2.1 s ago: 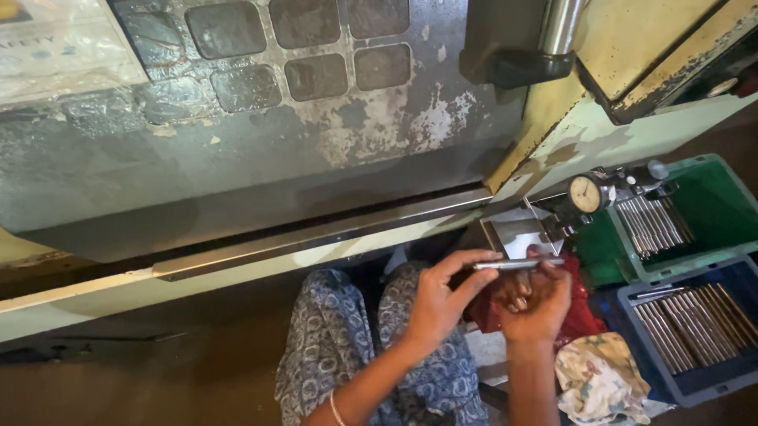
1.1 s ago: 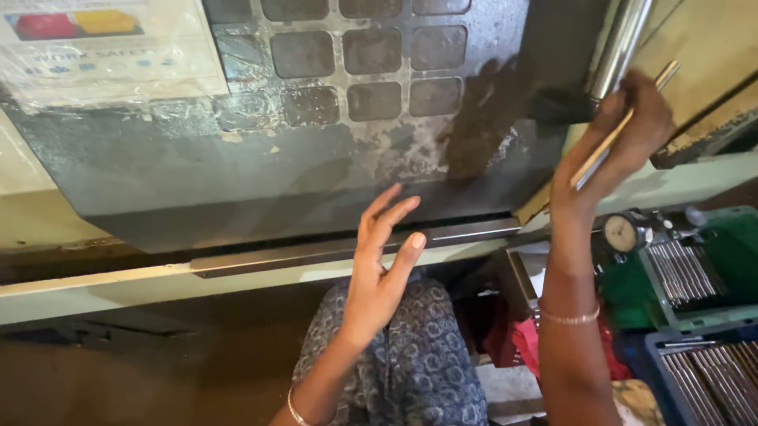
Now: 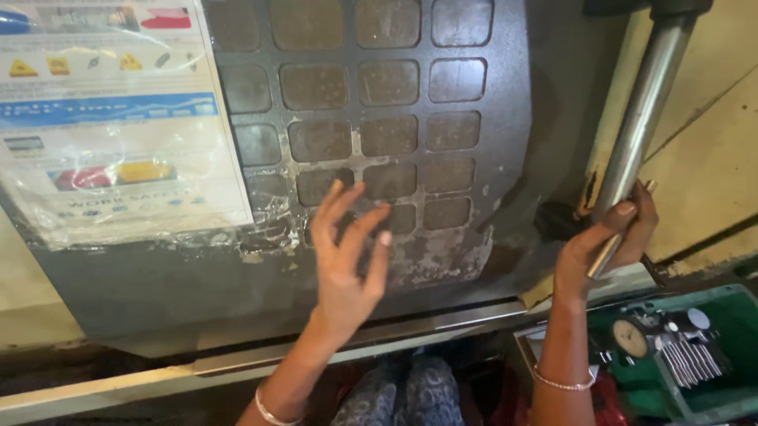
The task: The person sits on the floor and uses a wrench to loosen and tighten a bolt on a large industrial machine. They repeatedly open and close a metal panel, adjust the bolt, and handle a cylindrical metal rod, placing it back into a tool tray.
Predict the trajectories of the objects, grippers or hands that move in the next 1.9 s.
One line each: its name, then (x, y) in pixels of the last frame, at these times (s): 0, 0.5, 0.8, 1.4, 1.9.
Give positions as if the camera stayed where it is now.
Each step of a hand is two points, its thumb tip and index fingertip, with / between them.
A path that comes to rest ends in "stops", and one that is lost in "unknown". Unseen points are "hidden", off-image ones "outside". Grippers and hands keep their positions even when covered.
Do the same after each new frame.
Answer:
long steel rod: (621, 231) (609, 229) stops
left hand: (384, 235)/(384, 210) (401, 181)/(390, 139) (419, 122)/(376, 74) (428, 123)/(385, 76) (426, 122)/(386, 78)
right hand: (629, 208)/(634, 185) (615, 203)/(623, 178) (608, 199)/(616, 174) stops

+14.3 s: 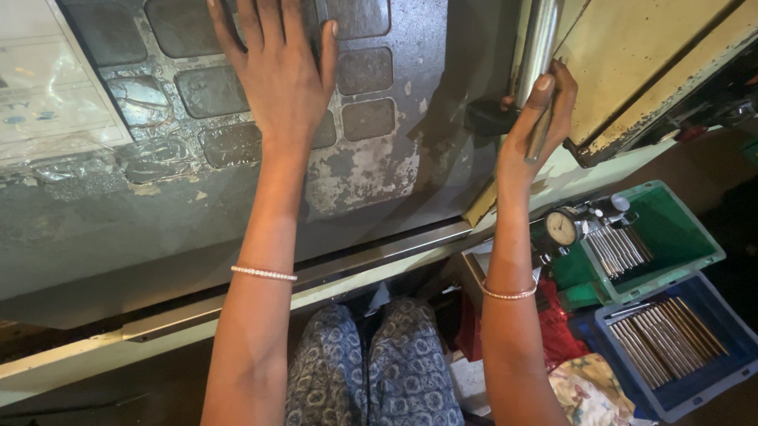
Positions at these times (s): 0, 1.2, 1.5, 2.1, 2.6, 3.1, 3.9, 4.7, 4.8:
long steel rod: (541, 123) (539, 124) (539, 124) (540, 124) (537, 134) (537, 222) (548, 326) (509, 305) (506, 305)
left hand: (326, 25)/outside (327, 26)/outside (329, 25)/outside (399, 40)/outside (566, 54)/(521, 15) (549, 68)/(525, 40) (544, 70)/(520, 40) (552, 67)/(527, 45) (552, 69)/(528, 48)
right hand: (547, 83)/(549, 60) (545, 83)/(547, 61) (546, 84)/(546, 61) (544, 89)/(550, 65) (488, 107)/(550, 82) (536, 194)/(527, 185) (536, 298)/(531, 281) (495, 280)/(483, 284) (491, 279)/(478, 283)

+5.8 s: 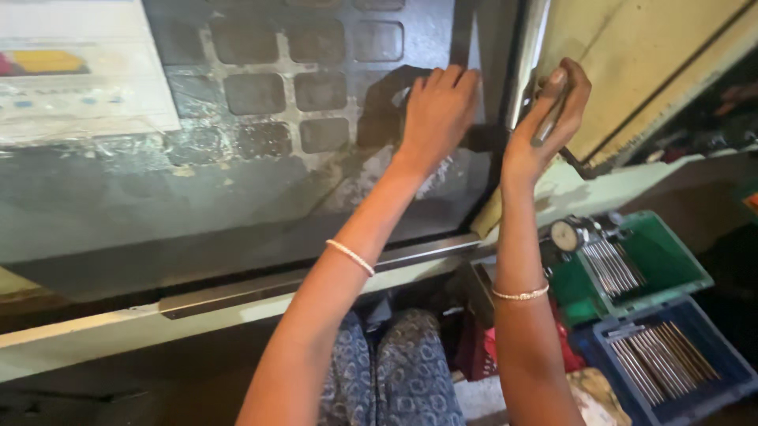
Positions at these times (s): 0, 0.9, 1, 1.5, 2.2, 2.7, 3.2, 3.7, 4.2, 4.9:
long steel rod: (553, 112) (528, 122) (529, 121) (535, 141) (527, 246) (518, 237) (411, 214) (287, 158) (242, 134) (261, 109)
gray sliding machine door with handle: (261, 104) (265, 97) (263, 97) (271, 99) (274, 104) (170, 116) outside outside outside outside
short steel pin workpiece: hidden hidden hidden hidden hidden hidden hidden (213, 92) (221, 96) (232, 93)
left hand: (479, 89)/(472, 82) (432, 84)/(418, 28) (432, 84)/(416, 27) (519, 75)/(474, 23) (549, 73)/(529, 66) (485, 73)/(456, 58) (212, 74)/(172, 41) outside (2, 109)/outside (19, 105)/(4, 107)
right hand: (559, 80)/(560, 67) (536, 83)/(536, 77) (535, 84)/(535, 77) (551, 105)/(549, 94) (533, 222)/(524, 231) (522, 213)/(501, 227) (422, 193)/(401, 202) (278, 120)/(267, 130) (242, 86)/(231, 93) (267, 65)/(254, 73)

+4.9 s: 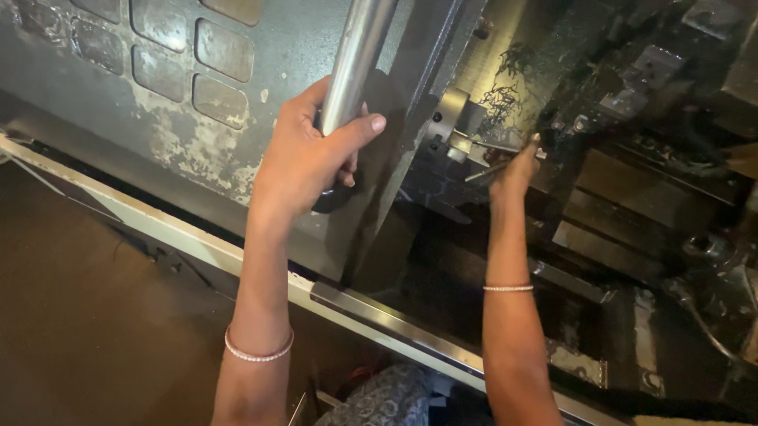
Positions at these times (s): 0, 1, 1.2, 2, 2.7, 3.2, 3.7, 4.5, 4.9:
long steel rod: (503, 167) (494, 187) (498, 187) (504, 176) (491, 186) (472, 271) (526, 373) outside outside
gray sliding machine door with handle: (178, 106) (199, 106) (207, 108) (233, 107) (213, 96) (190, 83) (211, 126) (416, 165) (461, 177)
short steel pin workpiece: (495, 147) (490, 149) (489, 148) (496, 147) (502, 149) (501, 188) (501, 188) hidden hidden
left hand: (380, 121)/(366, 113) (390, 125)/(378, 112) (387, 124)/(372, 114) (374, 122)/(361, 111) (373, 131)/(358, 115) (316, 102)/(310, 93) (384, 137)/(362, 135) outside outside
right hand: (541, 134)/(520, 134) (499, 155)/(508, 152) (497, 155)/(505, 154) (496, 152)/(502, 153) (492, 158)/(495, 158) (484, 238)/(483, 238) (554, 337)/(553, 336) outside outside

